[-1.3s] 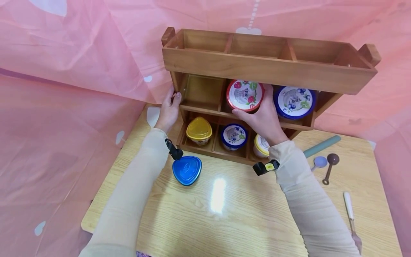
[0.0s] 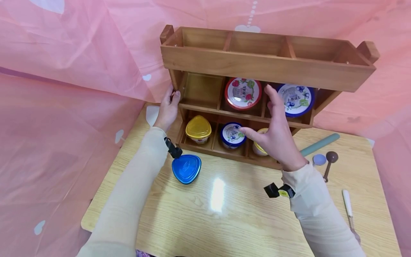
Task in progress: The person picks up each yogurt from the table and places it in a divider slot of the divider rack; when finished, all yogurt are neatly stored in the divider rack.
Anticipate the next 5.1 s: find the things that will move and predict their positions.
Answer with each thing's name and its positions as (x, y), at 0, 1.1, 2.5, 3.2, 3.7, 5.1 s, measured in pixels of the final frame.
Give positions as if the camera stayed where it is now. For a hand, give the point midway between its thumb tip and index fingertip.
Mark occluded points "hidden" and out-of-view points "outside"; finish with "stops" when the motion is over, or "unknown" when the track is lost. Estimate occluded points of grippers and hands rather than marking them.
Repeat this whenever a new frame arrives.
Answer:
yogurt cup with blue triangular lid: (186, 168) (186, 168) (185, 168) (196, 160) (209, 157) (196, 94)
right hand: (260, 109) (215, 167) (194, 168) (206, 160) (219, 157) (207, 95)

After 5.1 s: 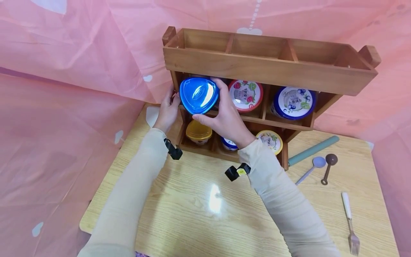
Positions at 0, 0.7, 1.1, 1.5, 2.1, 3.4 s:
yogurt cup with blue triangular lid: (198, 96) (196, 88) (198, 87) (196, 89) (199, 93) (200, 87)
right hand: (209, 97) (208, 86) (208, 85) (207, 89) (209, 95) (210, 87)

